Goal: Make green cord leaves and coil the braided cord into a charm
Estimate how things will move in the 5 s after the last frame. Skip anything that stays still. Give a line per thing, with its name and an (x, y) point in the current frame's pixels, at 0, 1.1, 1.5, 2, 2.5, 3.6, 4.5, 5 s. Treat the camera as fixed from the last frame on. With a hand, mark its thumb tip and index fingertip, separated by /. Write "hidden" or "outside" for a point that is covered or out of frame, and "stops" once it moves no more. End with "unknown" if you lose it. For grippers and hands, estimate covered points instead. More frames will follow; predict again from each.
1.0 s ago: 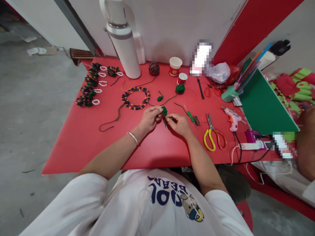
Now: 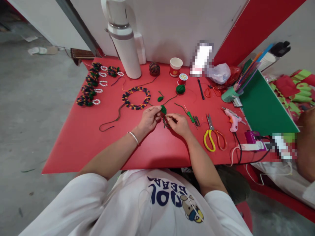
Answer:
green cord leaf: (163, 109) (165, 110) (165, 111) (164, 110) (165, 110) (165, 114) (172, 124) (176, 126)
metal needle: (166, 115) (167, 116) (167, 115) (166, 115) (166, 115) (162, 105) (176, 116) (185, 109)
left hand: (163, 107)/(160, 110) (164, 108)/(162, 110) (165, 109)/(163, 110) (163, 108)/(161, 110) (165, 108)/(162, 110) (168, 110)/(163, 115) (176, 124)/(176, 127) (177, 127)/(176, 130)
right hand: (167, 118)/(164, 118) (168, 118)/(164, 118) (167, 117)/(165, 119) (167, 118)/(164, 118) (167, 117)/(164, 118) (173, 112)/(170, 116) (176, 109)/(178, 114) (187, 101)/(186, 108)

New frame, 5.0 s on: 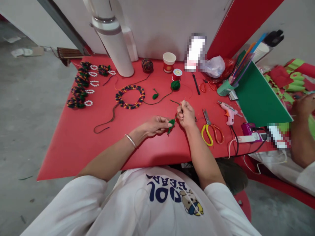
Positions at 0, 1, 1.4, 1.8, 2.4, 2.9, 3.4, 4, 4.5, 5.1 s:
green cord leaf: (172, 123) (171, 122) (171, 121) (168, 115) (163, 109) (164, 108) (161, 109) (156, 108) (163, 110) (162, 111)
metal needle: (181, 106) (191, 94) (190, 100) (181, 102) hidden hidden hidden (161, 118) hidden hidden
left hand: (173, 124)/(172, 127) (172, 124)/(172, 126) (172, 123)/(172, 126) (167, 114)/(168, 110) (163, 108)/(161, 111) (168, 112)/(164, 106) (162, 105)/(159, 110) (157, 102)/(155, 108) (164, 106)/(162, 110) (162, 105)/(159, 111)
right hand: (183, 97)/(182, 105) (185, 97)/(187, 101) (188, 97)/(189, 100) (185, 99)/(185, 104) (163, 113)/(162, 114) (167, 111)/(166, 116) (162, 114)/(163, 118) (160, 122)/(160, 126) (164, 114)/(161, 115) (163, 115)/(162, 117)

